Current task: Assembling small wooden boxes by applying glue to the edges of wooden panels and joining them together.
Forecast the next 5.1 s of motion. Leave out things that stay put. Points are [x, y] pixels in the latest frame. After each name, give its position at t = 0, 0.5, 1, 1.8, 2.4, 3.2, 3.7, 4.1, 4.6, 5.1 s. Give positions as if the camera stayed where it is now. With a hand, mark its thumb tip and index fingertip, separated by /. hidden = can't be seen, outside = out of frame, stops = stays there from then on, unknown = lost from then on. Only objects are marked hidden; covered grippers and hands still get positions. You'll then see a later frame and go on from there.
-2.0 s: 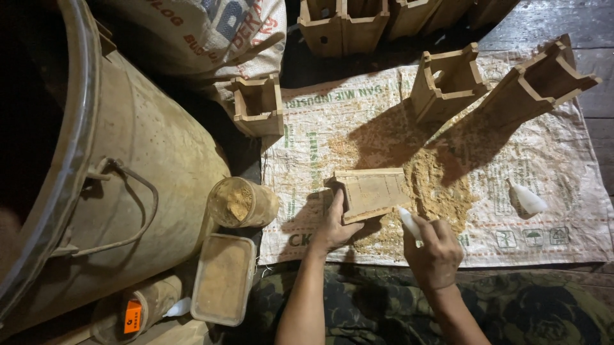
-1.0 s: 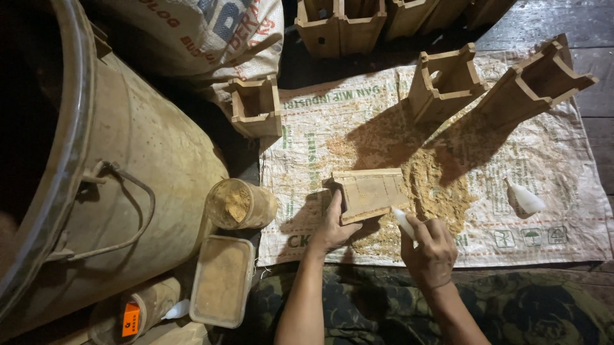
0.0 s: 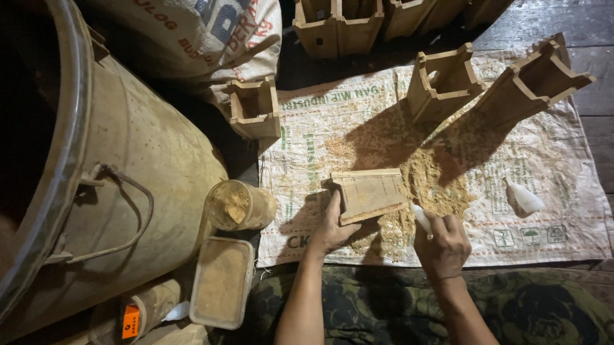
small white glue bottle: [422, 219] [418, 220] [419, 219] [424, 217] [366, 236] [375, 232] [376, 232] [360, 237] [378, 231] [461, 223]
left hand: [353, 228]/[342, 192] [359, 227]/[335, 191] [358, 227]/[336, 192] [357, 227]/[338, 190] [359, 226]/[337, 190] [358, 225]/[336, 191] [359, 225]/[337, 190] [355, 226]/[338, 190] [360, 225]/[339, 190] [366, 224]/[352, 194]
right hand: [423, 219]/[424, 214] [415, 219]/[423, 212] [416, 217]/[422, 214] [425, 217]/[429, 213] [365, 236]/[368, 228] [373, 232]/[377, 225] [375, 232]/[378, 225] [358, 238]/[362, 232] [378, 232]/[384, 226] [454, 231]/[465, 218]

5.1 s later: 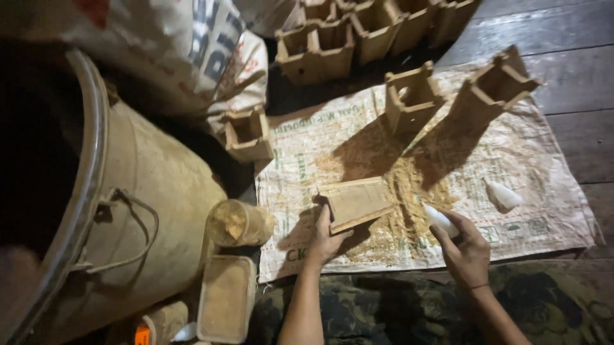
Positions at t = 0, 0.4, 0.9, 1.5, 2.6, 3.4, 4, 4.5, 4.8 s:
small wooden box: [354, 203] [345, 192] [348, 201] [368, 223] [369, 224] [363, 215] [367, 219] [367, 219] [366, 214]
small white glue bottle: [440, 220] [479, 227] [476, 215] [409, 244] [403, 248] [468, 216] [471, 217] [477, 216] [477, 216]
left hand: [355, 229]/[340, 202] [352, 221]/[342, 186] [370, 229]/[354, 210] [371, 248]/[353, 228] [365, 252]/[350, 235] [389, 244]/[371, 221] [346, 254]/[337, 249] [368, 261]/[321, 212] [374, 243]/[331, 191]
right hand: [434, 228]/[444, 216] [469, 231]/[478, 223] [471, 223]/[480, 212] [419, 252]/[417, 239] [422, 252]/[411, 246] [467, 218]/[480, 214] [475, 220]/[485, 214] [486, 232]/[505, 212] [459, 227]/[456, 219]

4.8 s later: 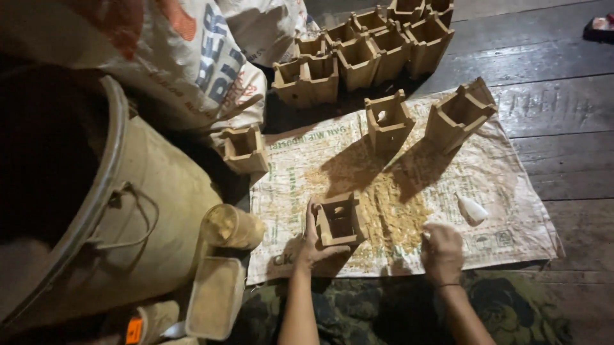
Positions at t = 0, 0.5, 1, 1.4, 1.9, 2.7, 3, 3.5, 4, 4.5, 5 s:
left hand: [346, 247]/[311, 200] [344, 239]/[310, 194] [343, 245]/[314, 195] [342, 245]/[308, 194] [338, 234]/[312, 196] [337, 236]/[310, 194] [337, 234]/[312, 195] [336, 235]/[309, 195] [335, 233]/[308, 195] [339, 236]/[310, 195] [332, 228]/[318, 198]
right hand: [426, 236]/[423, 228] [400, 230]/[399, 226] [392, 214]/[392, 212] [398, 225]/[389, 214] [381, 210]/[380, 206] [361, 207]/[359, 201] [361, 201]/[358, 195] [361, 202]/[357, 195] [359, 202]/[357, 193] [355, 197]/[359, 192] [392, 233]/[383, 223]

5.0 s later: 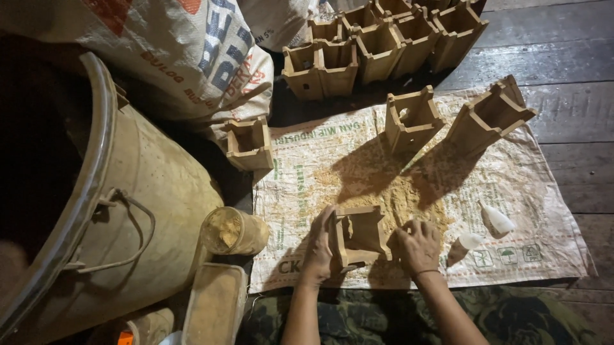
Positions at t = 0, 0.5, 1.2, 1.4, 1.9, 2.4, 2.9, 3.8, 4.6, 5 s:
small wooden box: [361, 237] [365, 238] [358, 241] [360, 240] [361, 240] [361, 239] [360, 238] [344, 225] stops
left hand: [349, 242]/[334, 209] [351, 238]/[340, 211] [350, 229]/[346, 212] [363, 244]/[344, 212] [362, 244]/[342, 214] [345, 234]/[337, 209] [334, 233]/[333, 210] [340, 247]/[311, 210] [351, 253]/[318, 204] [335, 235]/[318, 207]
right hand: [406, 244]/[398, 233] [402, 220]/[406, 217] [350, 232]/[351, 218] [364, 228]/[364, 217] [353, 242]/[354, 219] [373, 224]/[376, 212] [382, 213]/[380, 204] [407, 251]/[401, 246] [396, 243]/[396, 243] [386, 242]/[385, 241]

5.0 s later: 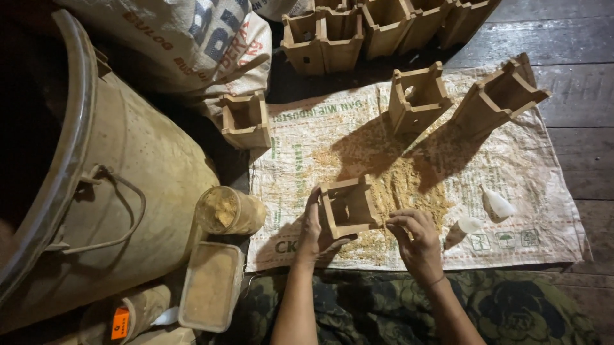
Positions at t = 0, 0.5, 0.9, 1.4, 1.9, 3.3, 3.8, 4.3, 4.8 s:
small wooden box: [348, 207] [356, 205] [358, 208] [361, 209] [358, 210] [357, 215] stops
left hand: [336, 216]/[320, 187] [352, 214]/[338, 187] [336, 209]/[332, 187] [340, 210]/[333, 187] [343, 211]/[334, 187] [357, 232]/[330, 189] [353, 229]/[330, 192] [329, 208]/[330, 187] [334, 212]/[335, 189]
right hand: [389, 224]/[389, 223] [350, 233]/[354, 230] [361, 234]/[344, 231] [357, 241]/[343, 237] [362, 240]/[346, 238] [417, 230]/[414, 227] [410, 234]/[411, 232] [390, 236]/[384, 229] [404, 235]/[390, 234]

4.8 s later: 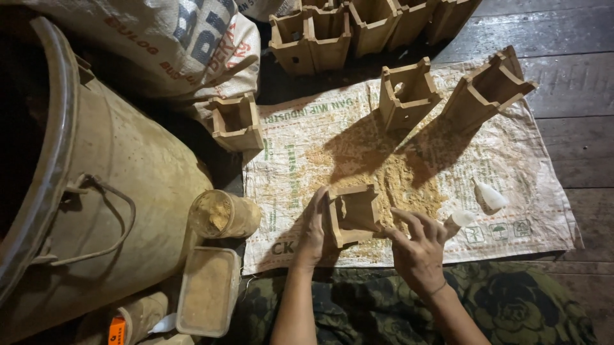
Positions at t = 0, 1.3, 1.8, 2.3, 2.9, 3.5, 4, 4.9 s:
small white glue bottle: [461, 218] [461, 218] [461, 218] [469, 217] [457, 208] [402, 208] [399, 208] [397, 210]
left hand: [326, 211]/[327, 188] [332, 213]/[323, 187] [319, 207]/[322, 188] [352, 237]/[320, 188] [362, 249]/[329, 191] stops
right hand: [397, 231]/[383, 230] [396, 245]/[384, 245] [447, 245]/[457, 237] [457, 210]/[466, 218] [447, 218]/[459, 203] [402, 213]/[407, 199] [401, 209]/[402, 202] [399, 209]/[400, 203]

